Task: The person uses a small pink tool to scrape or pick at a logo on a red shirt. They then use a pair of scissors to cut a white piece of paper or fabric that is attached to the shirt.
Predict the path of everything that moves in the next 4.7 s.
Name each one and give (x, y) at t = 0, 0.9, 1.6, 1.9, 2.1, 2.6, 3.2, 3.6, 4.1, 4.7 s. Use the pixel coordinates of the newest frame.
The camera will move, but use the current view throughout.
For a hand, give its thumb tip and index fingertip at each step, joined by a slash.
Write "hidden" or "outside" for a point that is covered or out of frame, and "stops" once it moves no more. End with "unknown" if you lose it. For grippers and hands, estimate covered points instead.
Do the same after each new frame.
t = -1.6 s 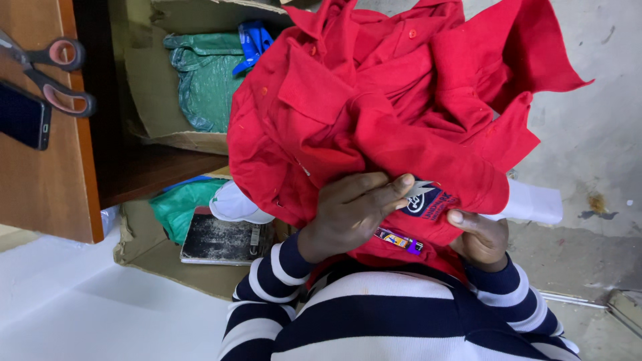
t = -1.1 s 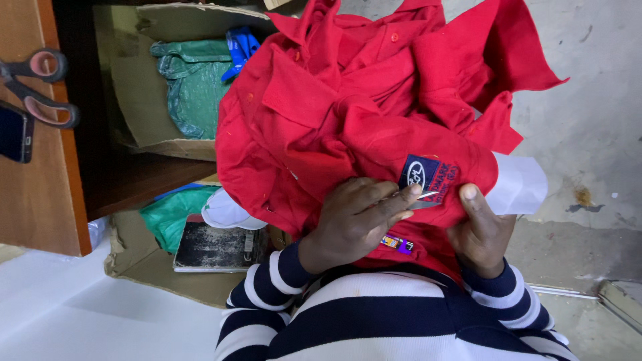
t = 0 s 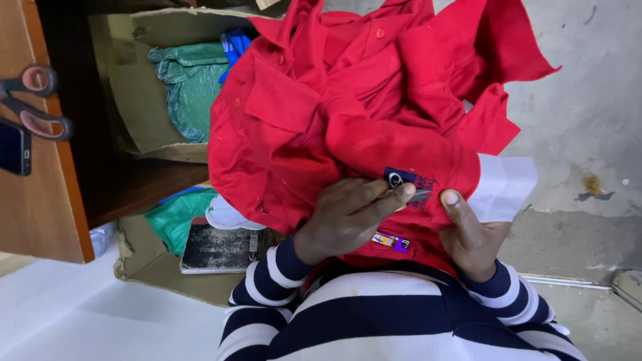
small pink thread snips: (413, 197) (413, 199) (410, 197) (409, 196) (409, 195) (414, 191) (392, 274) (379, 230) (365, 184) (385, 173)
white backing sheet: (504, 188) (505, 194) (504, 195) (506, 195) (506, 195) (508, 188) (505, 184) (500, 175) (506, 179) (509, 181)
left hand: (398, 210)/(414, 197) (399, 210)/(412, 199) (395, 210)/(409, 196) (397, 208)/(409, 193) (400, 208)/(409, 192) (400, 203)/(411, 191) (411, 267)/(432, 275) (394, 217)/(416, 201) (392, 186)/(390, 164) (385, 200)/(378, 148)
right hand: (460, 199)/(477, 174) (453, 200)/(468, 175) (457, 202)/(470, 178) (453, 202)/(465, 181) (452, 200)/(463, 179) (456, 197)/(477, 163) (474, 198)/(476, 190) (457, 199)/(462, 154) (487, 188)/(453, 166) (491, 193)/(460, 163)

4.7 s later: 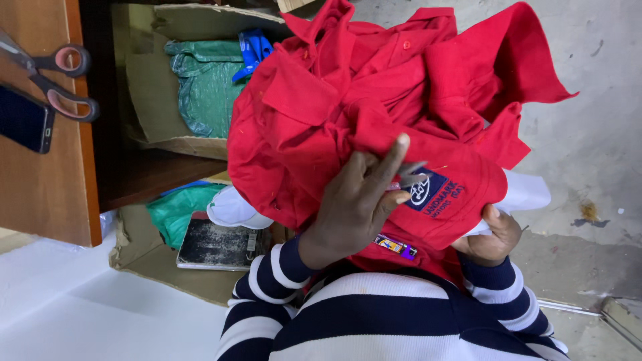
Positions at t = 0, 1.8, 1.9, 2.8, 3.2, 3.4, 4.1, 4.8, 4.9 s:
red polo shirt: (379, 130) (384, 131) (383, 127) (372, 110) outside (418, 4) (414, 116) (388, 130) (384, 136)
small pink thread snips: (406, 174) (102, 202) (62, 196) (45, 207) stops
purple lighter: (396, 247) (82, 189) (42, 186) (46, 180) stops
white backing sheet: (522, 193) (510, 137) (504, 137) (444, 141) outside (453, 25) (464, 139) (428, 209) (421, 225)
left hand: (404, 200)/(402, 150) (102, 196)/(102, 218) (61, 193)/(58, 213) (179, 96)/(178, 91) outside outside (367, 9)/(367, 3) (361, 220)/(372, 179) (344, 217)/(371, 191)
right hand: (502, 204)/(475, 172) (480, 146)/(491, 142) (466, 150)/(480, 141) (414, 135)/(423, 163) outside outside (423, 153)/(442, 133) (427, 209)/(424, 176) (403, 240)/(413, 208)

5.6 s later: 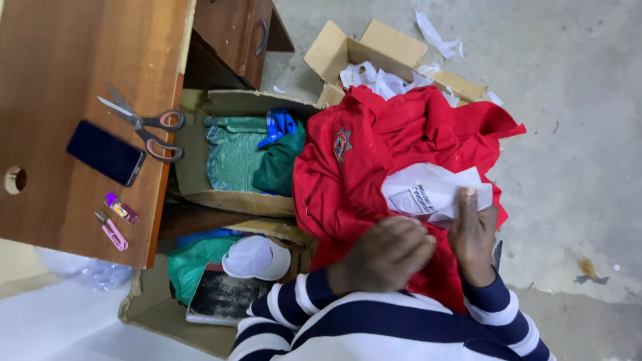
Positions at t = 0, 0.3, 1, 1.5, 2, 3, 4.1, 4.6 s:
red polo shirt: (391, 165) (398, 168) (407, 165) (404, 174) (398, 174) (396, 168) (400, 167) (399, 164)
large scissors with grey and orange handles: (139, 123) (139, 123) (139, 123) (139, 123) (139, 123) (159, 126) (369, 250) (385, 244)
white backing sheet: (436, 193) (435, 201) (405, 219) (416, 195) (449, 198) (427, 213) (454, 200) (456, 208)
left hand: (420, 225)/(417, 207) (384, 208)/(381, 213) (380, 232)/(379, 230) (400, 229)/(405, 219) (415, 225)/(415, 229) (189, 169)/(185, 171) (354, 286)/(351, 264) (368, 281)/(362, 259)
right hand: (470, 202)/(459, 211) (444, 195)/(438, 182) (431, 234)/(440, 192) (428, 133)/(427, 139) (463, 196)/(445, 193) (412, 234)/(422, 229) (442, 211)/(472, 233) (438, 223)/(462, 229)

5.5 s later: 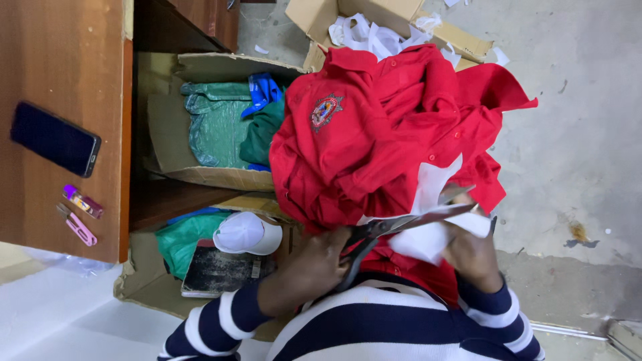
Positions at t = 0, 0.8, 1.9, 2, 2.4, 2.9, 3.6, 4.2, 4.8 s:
red polo shirt: (386, 140) (385, 140) (390, 151) (393, 152) (383, 147) (377, 139) (378, 134) (379, 138) (383, 142)
large scissors with grey and orange handles: (375, 230) (361, 242) (375, 139) (338, 159) (343, 253) (358, 228) (362, 229) (356, 231) (344, 245)
white backing sheet: (436, 213) (502, 190) (437, 172) (440, 174) (442, 165) (432, 182) (436, 194) (434, 206) (427, 228)
left hand: (354, 264)/(347, 248) (335, 279)/(337, 246) (367, 188)/(353, 168) (356, 215)/(339, 187) (339, 282)/(328, 273) (349, 271)/(343, 250) (355, 271)/(346, 250) (346, 268)/(340, 250) (308, 256)/(316, 249)
right hand: (438, 226)/(436, 218) (464, 216)/(463, 214) (416, 200)/(417, 199) (415, 194)/(418, 197) (422, 184)/(423, 188) (410, 214)/(408, 217) (410, 222)/(424, 246) (411, 222)/(402, 206) (464, 220)/(423, 189)

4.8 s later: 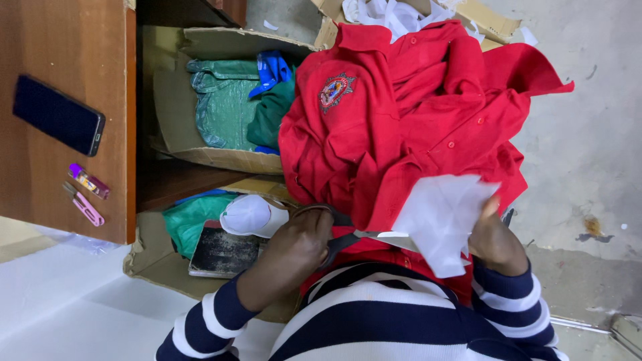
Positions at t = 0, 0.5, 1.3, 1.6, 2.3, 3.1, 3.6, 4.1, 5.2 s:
red polo shirt: (401, 125) (408, 128) (402, 131) (404, 128) (405, 126) (402, 129) (402, 126) (399, 129) (419, 116)
large scissors with grey and orange handles: (359, 234) (346, 244) (363, 243) (365, 240) (369, 241) (350, 237) (341, 250) (354, 236) (309, 89)
white backing sheet: (444, 219) (466, 220) (456, 223) (450, 220) (443, 229) (436, 233) (436, 211) (412, 227) outside
left hand: (318, 243)/(327, 236) (307, 266)/(315, 248) (338, 281)/(339, 243) (341, 282)/(341, 238) (349, 278)/(344, 259) (302, 256)/(309, 250) (313, 293)/(321, 270) (336, 279)/(330, 247) (334, 128)/(325, 117)
right hand: (486, 211)/(441, 177) (440, 221)/(441, 212) (430, 246)/(419, 231) (431, 253)/(418, 233) (415, 249)/(404, 226) (426, 234)/(408, 218) (434, 197)/(430, 191) (402, 218)/(404, 223) outside

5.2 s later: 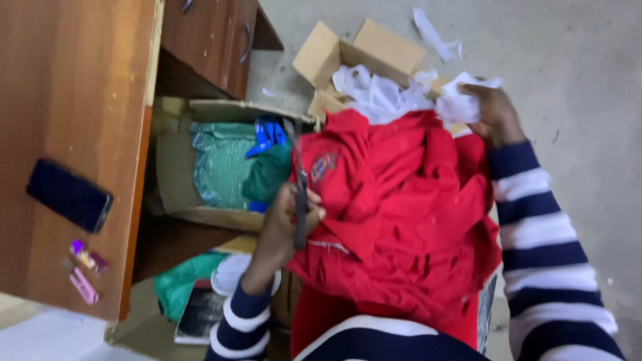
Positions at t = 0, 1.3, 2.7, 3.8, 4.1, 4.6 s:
red polo shirt: (396, 206) (384, 226) (377, 242) (386, 238) (381, 227) (388, 225)
large scissors with grey and orange handles: (300, 180) (341, 232) (307, 225) (347, 218) (324, 201) (352, 195)
white backing sheet with crest stitching: hidden (372, 241) (363, 208) (403, 235) (395, 237) (408, 233)
left hand: (321, 215)/(313, 203) (365, 293)/(344, 264) (305, 255)/(317, 239) (361, 256)/(347, 236) (358, 247)/(340, 227) (360, 235)/(343, 216)
right hand: (450, 88)/(453, 86) (362, 305)/(363, 284) (380, 215)/(375, 209) (415, 234)/(421, 222) (408, 242)/(410, 240) (427, 248)/(428, 256)

